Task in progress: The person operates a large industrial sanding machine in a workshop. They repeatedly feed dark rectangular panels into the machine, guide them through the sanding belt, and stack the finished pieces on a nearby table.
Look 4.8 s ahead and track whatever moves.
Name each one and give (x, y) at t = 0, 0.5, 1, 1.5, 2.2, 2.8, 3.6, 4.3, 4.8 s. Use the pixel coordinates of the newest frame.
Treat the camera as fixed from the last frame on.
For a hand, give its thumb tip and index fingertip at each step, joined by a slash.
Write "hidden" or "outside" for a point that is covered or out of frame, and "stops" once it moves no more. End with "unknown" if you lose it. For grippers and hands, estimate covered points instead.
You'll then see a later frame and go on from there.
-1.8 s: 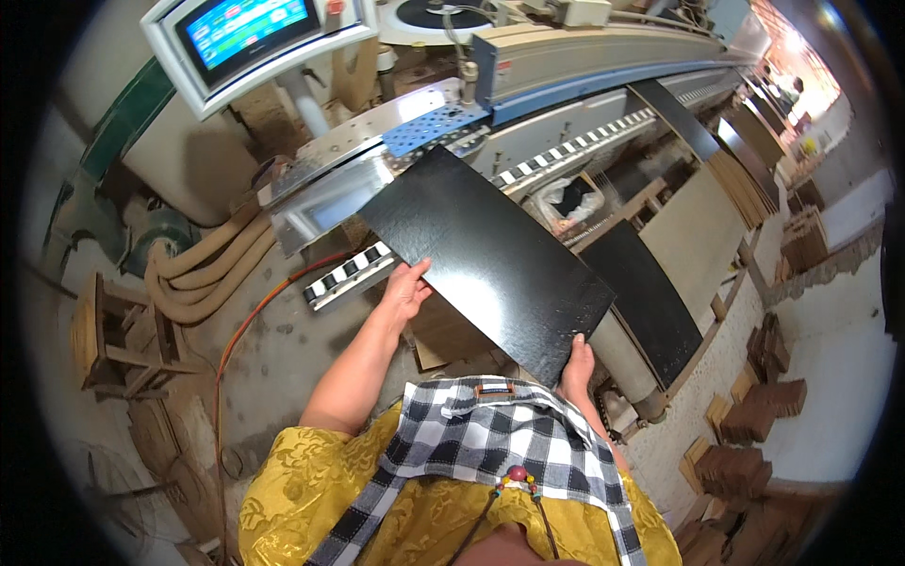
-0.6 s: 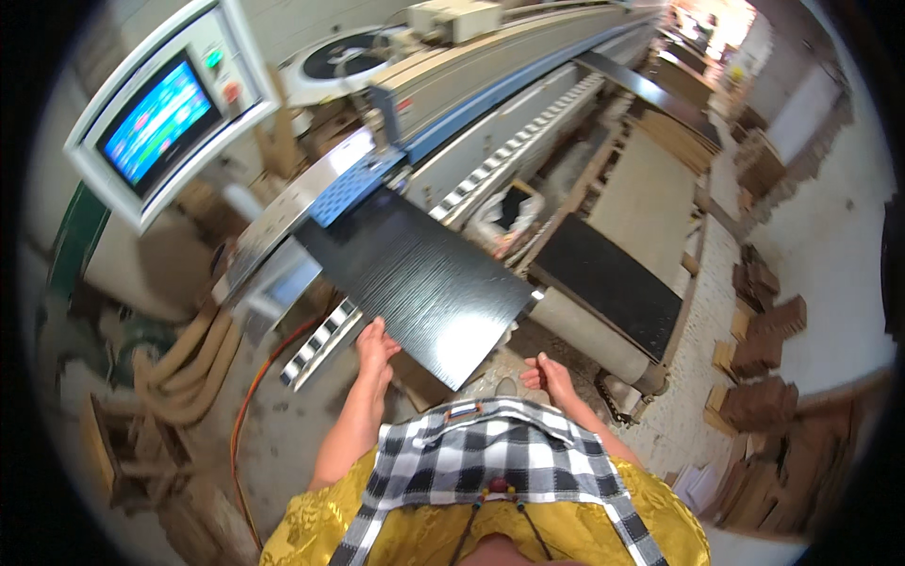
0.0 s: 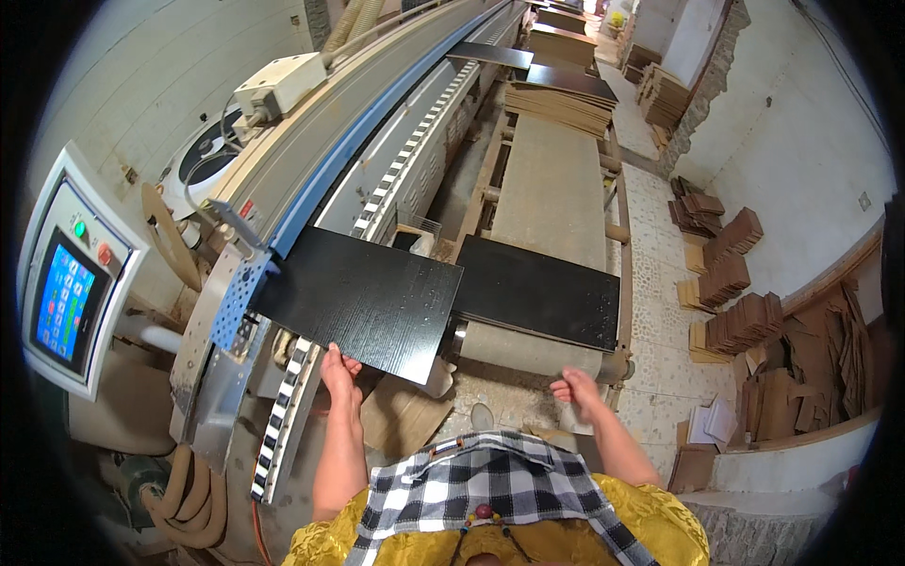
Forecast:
black wood-grain panel: (361, 300) (414, 166) (414, 166) (414, 166) (414, 166) (414, 166) (414, 166) hidden hidden
black wood-grain panel: (537, 290) (532, 292) (533, 304) (513, 382) (307, 416) (286, 435) (305, 385) (412, 182) (412, 182)
left hand: (329, 344)/(341, 351) (461, 324)/(442, 314) (451, 337)/(435, 320) (408, 389)/(402, 384) (306, 433)/(309, 432) (305, 456)/(319, 464) (319, 403)/(330, 413) (412, 337)/(411, 338) (456, 326)/(440, 316)
right hand: (569, 367)/(568, 363) (608, 326)/(618, 320) (611, 343)/(624, 337) (619, 392)/(609, 398) (438, 411)/(439, 427) (417, 431)/(419, 452) (506, 390)/(494, 403) (619, 346)/(620, 345) (610, 333)/(619, 332)

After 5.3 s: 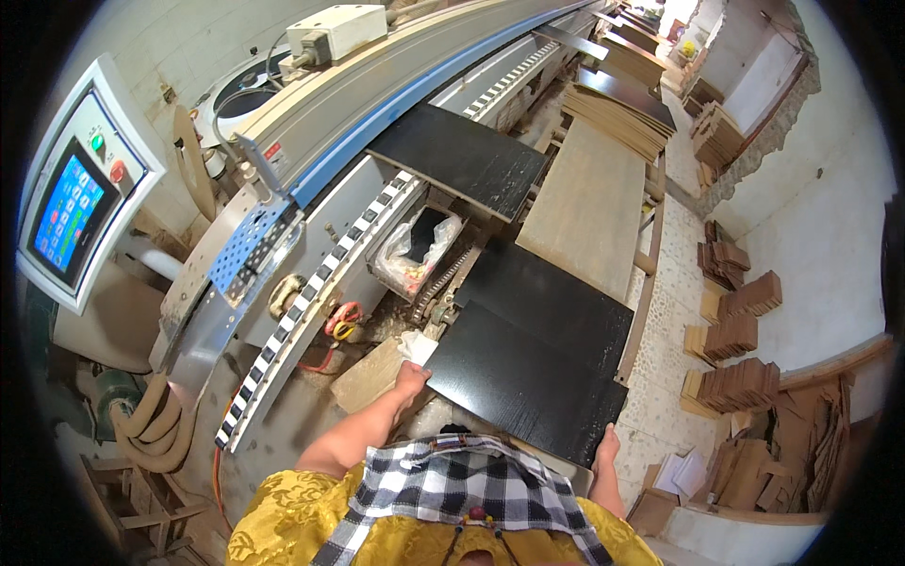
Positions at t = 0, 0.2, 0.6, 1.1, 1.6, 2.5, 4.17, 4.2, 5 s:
black wood-grain panel: (526, 379) (505, 392) (377, 361) (269, 387) (261, 400) (297, 339) (415, 171) stops
black wood-grain panel: (552, 297) (552, 297) (552, 297) (552, 297) (552, 297) (552, 297) (508, 369) (502, 367) (296, 365)
left hand: (430, 372)/(420, 369) (406, 379)/(400, 376) (308, 367)/(309, 373) (286, 400)/(292, 405) (284, 408)/(299, 419) (315, 355)/(328, 367) (408, 365)/(405, 361) (397, 365)/(395, 361) (286, 395)/(291, 400)
right hand: (612, 425)/(602, 430) (606, 428)/(593, 433) (538, 386)/(525, 385) (406, 413)/(402, 423) (395, 424)/(392, 433) (524, 399)/(510, 402) (611, 419)/(601, 421) (608, 417)/(599, 418) (409, 415)/(405, 429)

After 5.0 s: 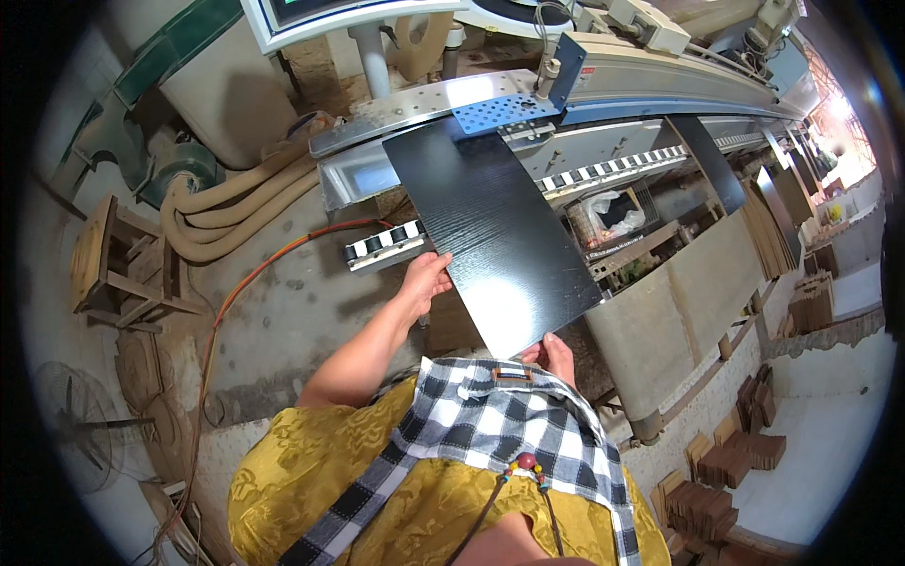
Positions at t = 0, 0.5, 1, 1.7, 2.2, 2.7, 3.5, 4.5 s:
black wood-grain panel: (492, 233) (488, 238) (493, 231) (553, 221) (600, 207) stops
left hand: (450, 253)/(450, 261) (433, 256)/(437, 271) (430, 250)/(434, 267) (494, 226)/(495, 242) (534, 204)/(535, 204) (444, 229)/(434, 205) (439, 235)/(433, 208) unknown
right hand: (549, 335)/(533, 346) (535, 333)/(513, 348) (570, 359)/(549, 361) (592, 372)/(575, 374) (583, 375)/(571, 376) (560, 319)/(554, 325) (543, 316)/(536, 316) (536, 324)/(538, 323)

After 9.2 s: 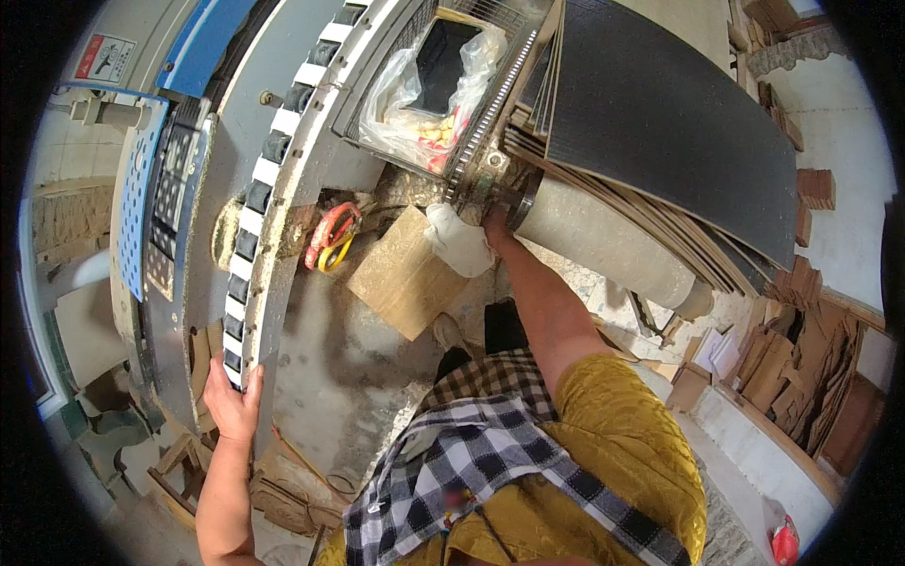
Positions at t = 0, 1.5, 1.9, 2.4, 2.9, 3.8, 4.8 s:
black wood-grain panel: (672, 127) (659, 166) (532, 273) (277, 346) (250, 421) hidden hidden
black wood-grain panel: hidden hidden (689, 146) (689, 146) (689, 146) (689, 146) (631, 281)
left hand: (255, 368)/(225, 350) (521, 243)/(488, 204) (331, 336)/(326, 312) (291, 375)/(300, 377) (290, 365)/(311, 367) (349, 191)/(376, 182) (445, 270)/(436, 260)
right hand: (479, 210)/(480, 201) (761, 296)/(763, 291) (710, 344)/(692, 328) (480, 359)/(472, 360) (458, 394)/(445, 395) (756, 301)/(757, 288) (738, 336)/(720, 340)

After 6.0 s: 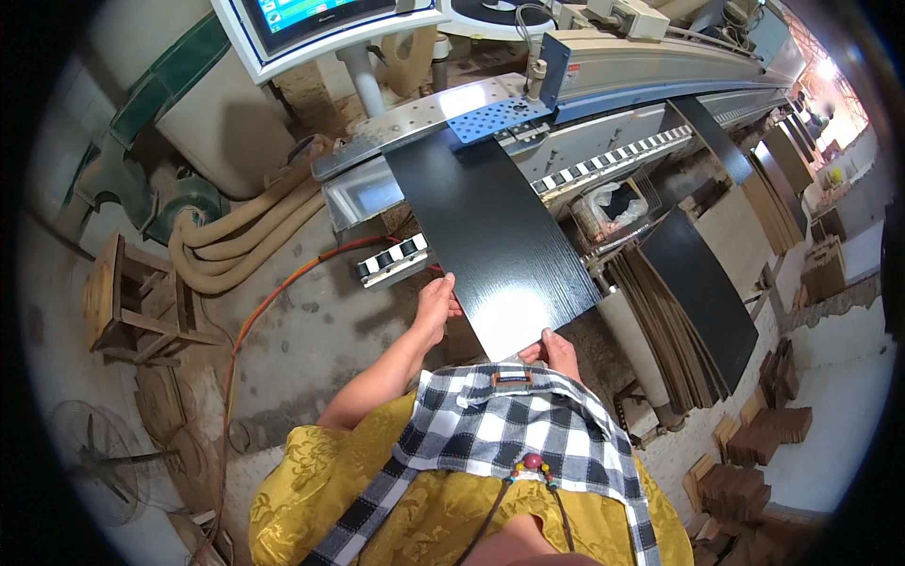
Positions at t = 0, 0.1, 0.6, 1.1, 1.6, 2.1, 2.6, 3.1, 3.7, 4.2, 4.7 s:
black wood-grain panel: (491, 241) (492, 237) (517, 233) (572, 207) (643, 193) (713, 154) stops
black wood-grain panel: (700, 294) (700, 294) (700, 294) (700, 294) (700, 294) (693, 310) (662, 329) (585, 281) (499, 239) (501, 237) (506, 237)
left hand: (452, 275)/(457, 289) (450, 273)/(457, 288) (459, 268)/(461, 283) (501, 246)/(504, 261) (552, 214)/(558, 227) (633, 273)/(624, 251) (607, 276)/(599, 267) (512, 244)/(509, 246) (466, 275)/(466, 286) (459, 271)/(462, 288) (464, 266)/(467, 283)
right hand: (548, 330)/(532, 344) (554, 331)/(535, 344) (583, 361)/(570, 365) (614, 357)/(602, 359) (707, 387)/(703, 382) (727, 383)/(734, 387) (712, 424)/(701, 432) (661, 378)/(648, 381) (556, 331)/(540, 344) (582, 338)/(564, 345) (594, 374)/(583, 377)

